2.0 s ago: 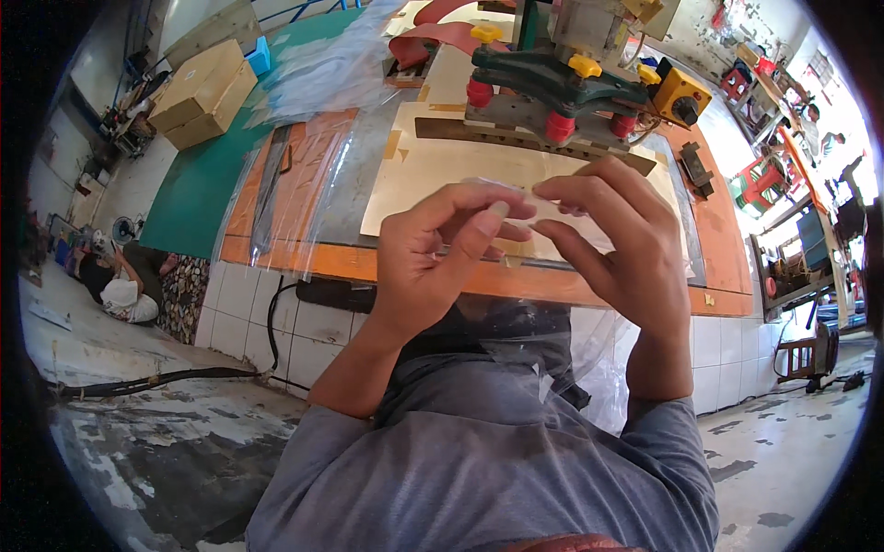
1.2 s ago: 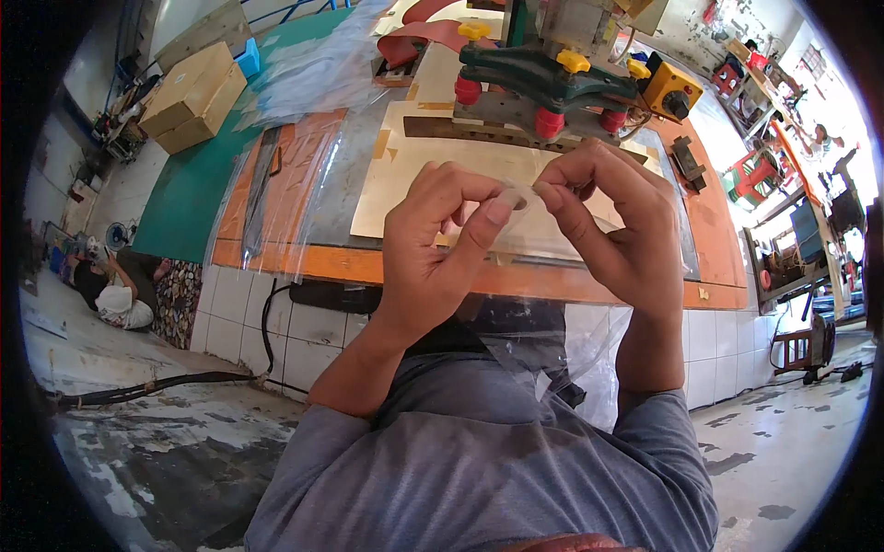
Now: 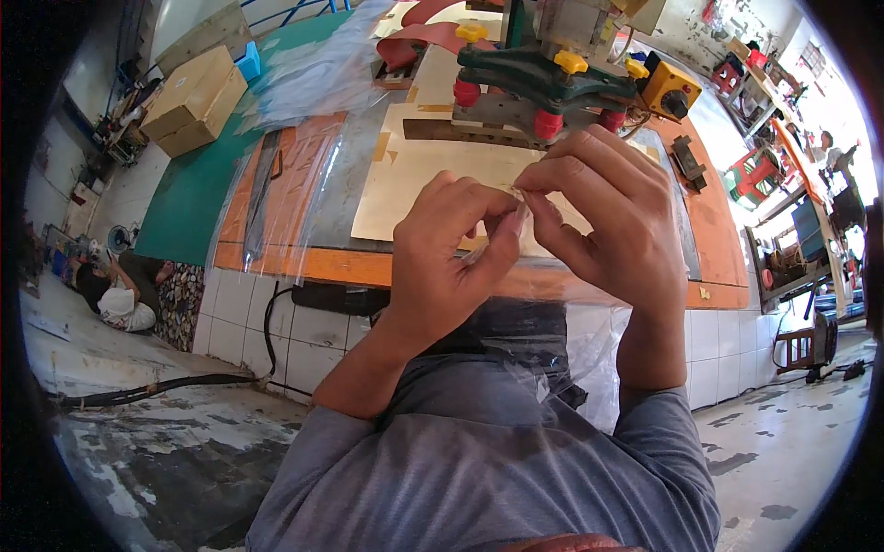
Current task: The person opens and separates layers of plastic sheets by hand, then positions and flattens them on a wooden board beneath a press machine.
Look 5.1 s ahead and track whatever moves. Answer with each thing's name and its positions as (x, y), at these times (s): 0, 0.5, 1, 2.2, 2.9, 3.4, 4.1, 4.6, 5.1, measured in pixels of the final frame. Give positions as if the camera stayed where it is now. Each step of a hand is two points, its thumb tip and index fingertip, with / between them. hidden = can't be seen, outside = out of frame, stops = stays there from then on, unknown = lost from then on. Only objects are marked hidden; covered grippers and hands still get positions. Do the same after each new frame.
clear plastic bag: (546, 297) (534, 305) (537, 296) (583, 308) (580, 298) (521, 273) (481, 264) (502, 294) (510, 293)
left hand: (515, 216)/(509, 215) (514, 220)/(510, 218) (498, 205)/(505, 204) (519, 232)/(519, 223) (544, 222)/(544, 216) (396, 178)/(395, 184) (310, 179)/(307, 169) (564, 219)/(565, 197) (568, 207)/(569, 199)
right hand: (533, 205)/(544, 179) (547, 215)/(546, 204) (570, 199)/(572, 184) (548, 241)/(565, 220) (566, 208)/(582, 203) (610, 228)/(629, 203) (596, 231)/(591, 228) (578, 226)/(567, 229) (566, 231)/(563, 230)

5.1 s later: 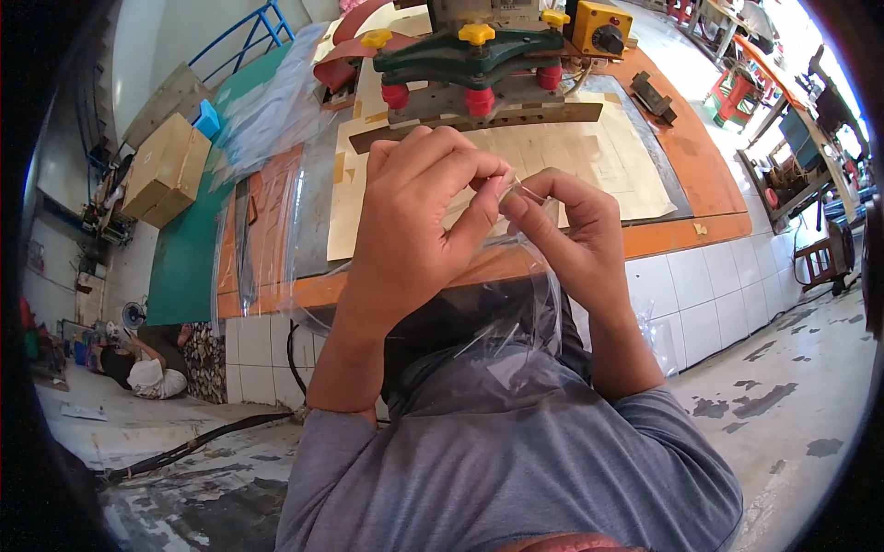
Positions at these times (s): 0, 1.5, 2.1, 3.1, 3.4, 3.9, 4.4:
clear plastic bag: (463, 283) (485, 289) (497, 300) (472, 307) (431, 247) (422, 236) (393, 274)
left hand: (497, 182)/(496, 174) (499, 185)/(481, 182) (497, 199)/(482, 197) (479, 218)/(473, 209) (340, 137)/(332, 141) (209, 240)/(216, 219) (198, 302)/(210, 289)
right hand: (508, 206)/(508, 205) (506, 197)/(509, 187) (506, 207)/(510, 205) (500, 228)/(496, 213) (518, 249)/(521, 188) (568, 210)/(580, 188) (610, 249)/(598, 227)

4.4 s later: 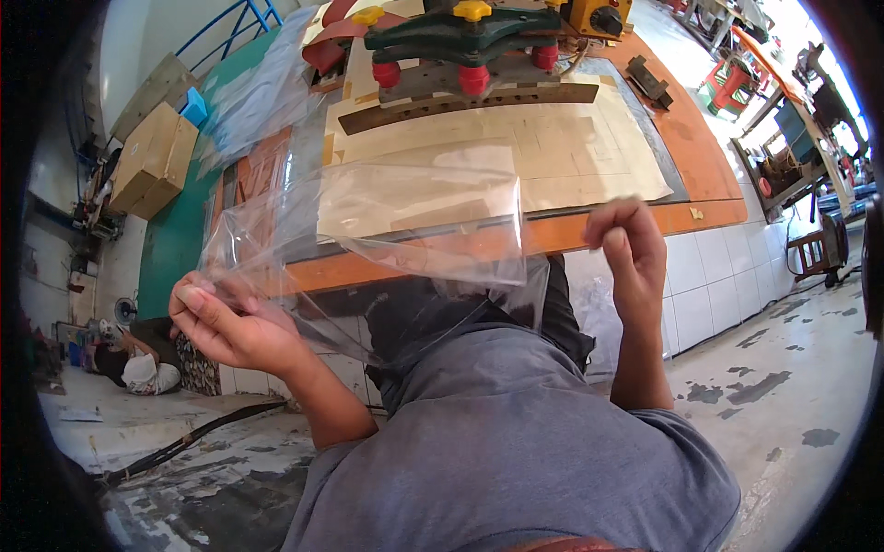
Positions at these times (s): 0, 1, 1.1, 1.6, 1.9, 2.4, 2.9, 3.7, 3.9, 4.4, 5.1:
clear plastic bag: (387, 255) (565, 232) (587, 226) (596, 230) (565, 285) (508, 321) (491, 323) (432, 293) (439, 277) (509, 242) (524, 236)
left hand: (185, 290)/(198, 275) (362, 364)/(377, 346) (346, 344)/(369, 330) (528, 196)/(508, 116) (463, 287)/(476, 253) (195, 274)/(217, 250) (232, 400)/(236, 335) (409, 374)/(408, 262) (401, 350)/(401, 253) (354, 314)/(423, 251) (264, 304)/(357, 245)
right hand: (610, 230)/(597, 208) (726, 163)/(707, 125) (745, 157)/(721, 117) (643, 69)/(610, 73) (557, 128)/(508, 133) (722, 291)/(634, 251) (649, 238)/(629, 228) (588, 249)/(577, 240) (611, 230)/(599, 220) (695, 222)/(677, 192) (684, 205)/(666, 186)

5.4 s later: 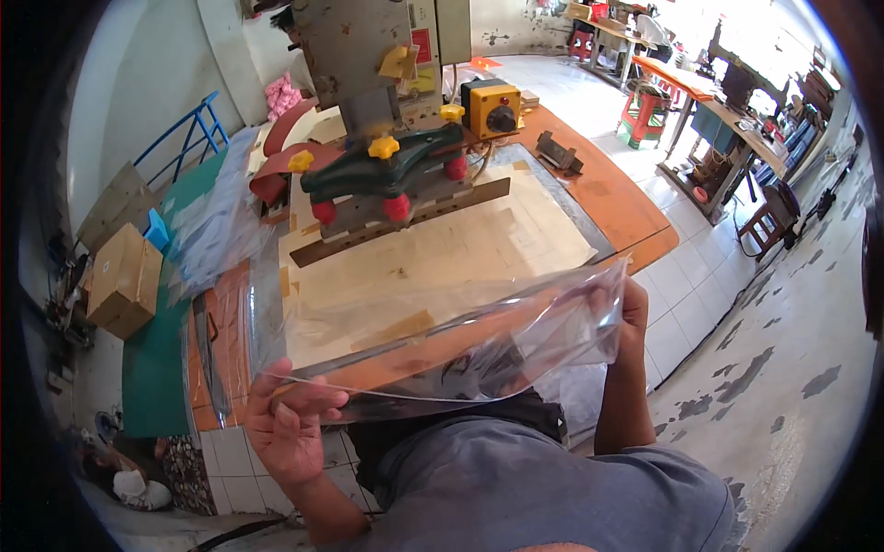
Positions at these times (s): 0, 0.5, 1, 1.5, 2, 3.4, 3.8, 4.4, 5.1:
clear plastic bag: (449, 345) (426, 365) (424, 356) (427, 414) (422, 407) (465, 362) (469, 404) (475, 441) (471, 421)
left hand: (284, 415)/(275, 355) (274, 397)/(260, 358) (282, 447)/(246, 390) (402, 479)/(454, 421) (456, 475)/(441, 345) (419, 411)/(429, 406) (390, 476)/(407, 465) (350, 512)/(424, 468) (454, 497)/(457, 374)
right hand: (593, 295)/(571, 284) (583, 298)/(573, 295) (571, 301)/(562, 291) (556, 319)/(553, 312) (537, 333)/(544, 327) (568, 353)/(547, 322) (573, 345)/(575, 338) (560, 370)/(566, 357) (584, 321)/(571, 308)

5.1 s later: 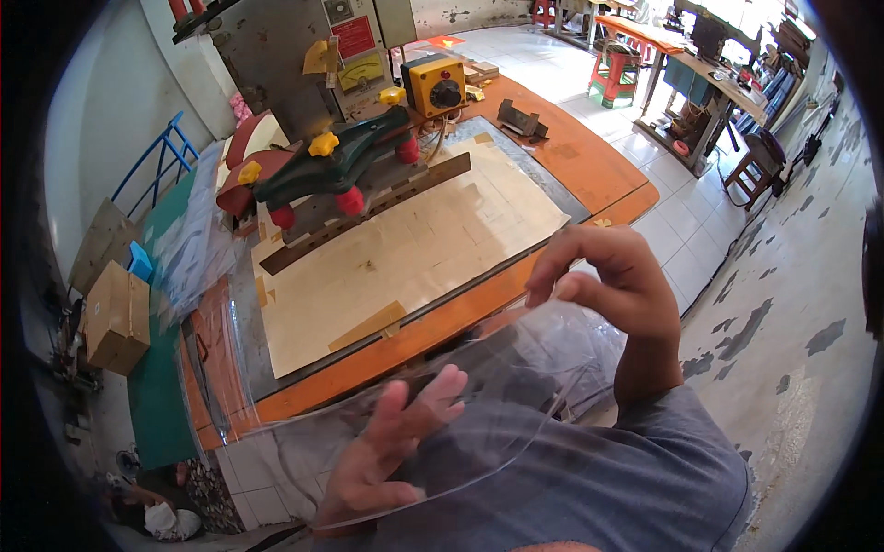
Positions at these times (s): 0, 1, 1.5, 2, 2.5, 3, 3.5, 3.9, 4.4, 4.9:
clear plastic bag: (435, 421) (424, 425) (414, 417) (443, 387) (482, 321) (400, 334) (427, 308) (429, 303) (459, 272) (416, 329)
left hand: (432, 497)/(416, 372) (461, 494)/(477, 382) (409, 460)/(399, 391) (316, 486)/(287, 368) (421, 477)/(402, 391) (329, 406)/(315, 362) (443, 381)/(423, 334) (450, 382)/(430, 333) (351, 350)/(332, 322) (325, 308)/(317, 299)
right hand: (547, 302)/(532, 288) (536, 330)/(526, 325) (534, 334)/(528, 332) (619, 250)/(609, 255) (636, 218)/(637, 227) (616, 210)/(604, 210) (504, 361)/(515, 314) (520, 303)/(530, 289) (621, 250)/(626, 241) (555, 306)/(562, 292)

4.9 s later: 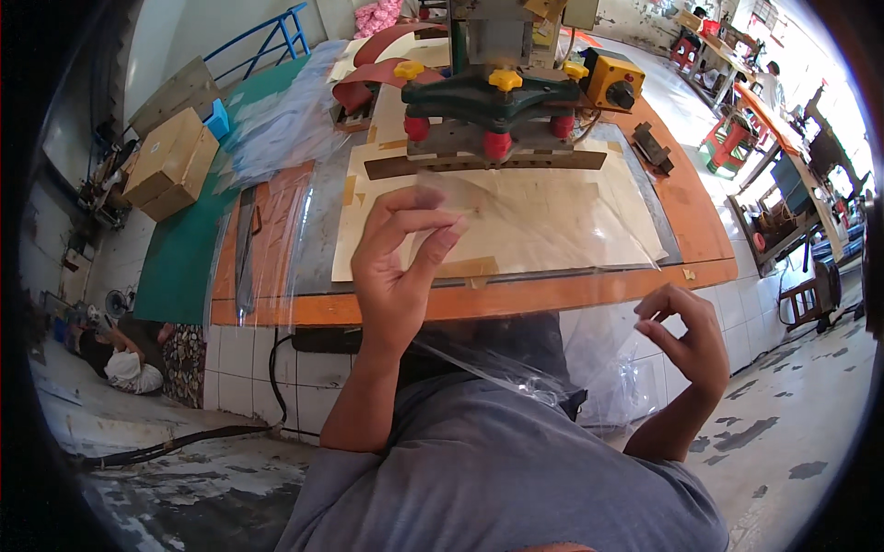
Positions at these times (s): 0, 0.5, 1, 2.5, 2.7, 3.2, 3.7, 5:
clear plastic bag: (525, 290) (525, 310) (512, 302) (500, 306) (496, 307) (497, 310) (499, 305) (493, 290)
left hand: (450, 231)/(447, 218) (471, 280)/(475, 270) (504, 365)/(511, 353) (465, 246)/(457, 240) (467, 242)/(450, 220) (464, 240)/(459, 239) (463, 226)/(462, 229) (295, 233)/(291, 228)
right hand: (641, 325)/(652, 316) (597, 228)/(598, 215) (570, 260)/(543, 218) (536, 270)/(544, 250) (534, 264)/(548, 255) (539, 263)/(551, 259) (541, 255)/(554, 251) (594, 268)/(603, 220)

